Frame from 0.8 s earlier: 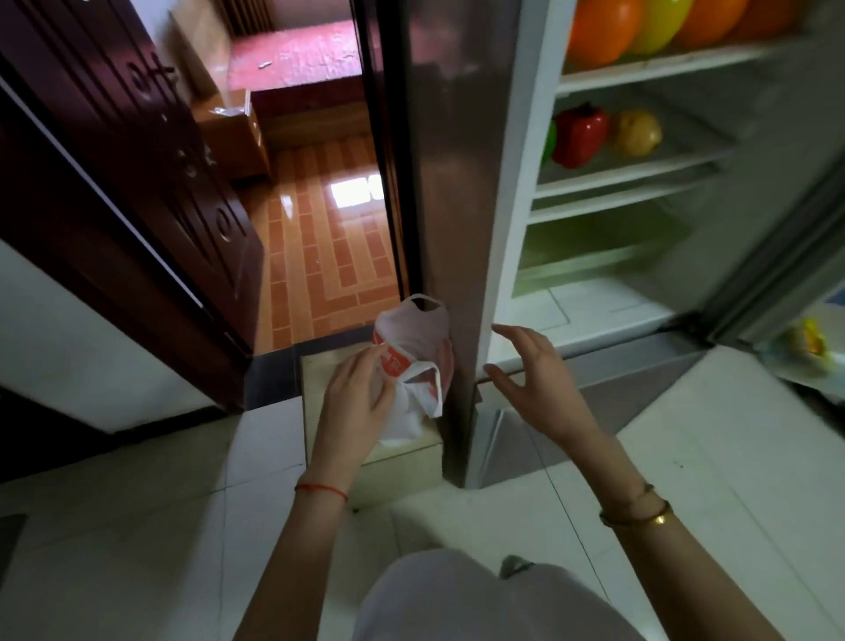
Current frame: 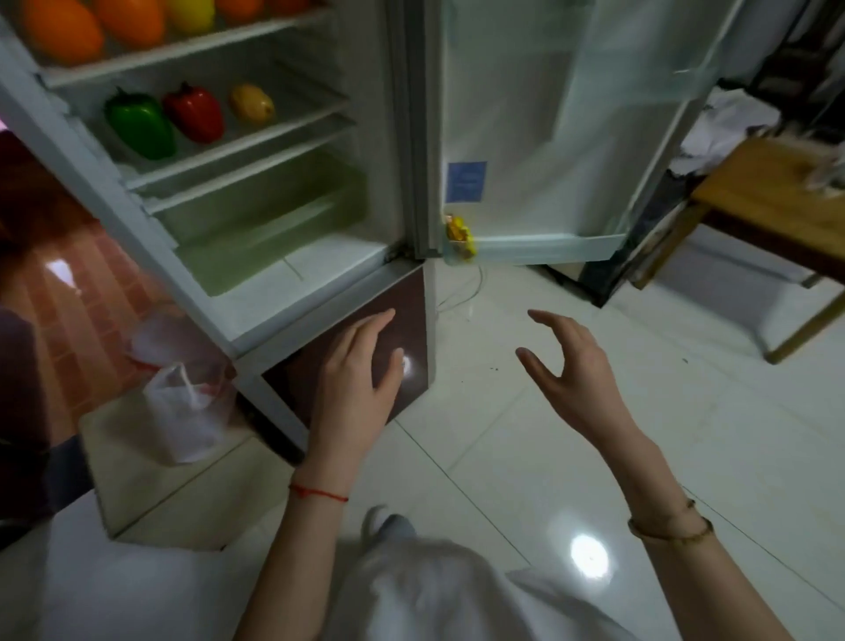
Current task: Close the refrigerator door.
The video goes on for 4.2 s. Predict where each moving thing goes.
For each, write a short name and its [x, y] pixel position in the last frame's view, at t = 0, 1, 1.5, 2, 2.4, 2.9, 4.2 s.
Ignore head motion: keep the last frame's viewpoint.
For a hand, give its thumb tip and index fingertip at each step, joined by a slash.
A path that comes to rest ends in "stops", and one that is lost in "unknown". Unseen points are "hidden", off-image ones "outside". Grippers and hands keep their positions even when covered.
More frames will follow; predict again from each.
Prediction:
maroon upper refrigerator door with shelves: [561, 119] [561, 119] outside outside [715, 24] [683, 71] [302, 47]
left hand: [398, 349]/[392, 310] [709, 77]/[715, 36] [716, 78]/[705, 73] [758, 107]/[754, 74] [791, 157]/[785, 124] [773, 244]/[769, 193] [252, 327]/[171, 280]
right hand: [520, 352]/[530, 316] [754, 85]/[773, 60] [743, 38]/[734, 31] [769, 59]/[761, 43] [796, 105]/[793, 80] [779, 199]/[786, 154] [288, 271]/[247, 207]

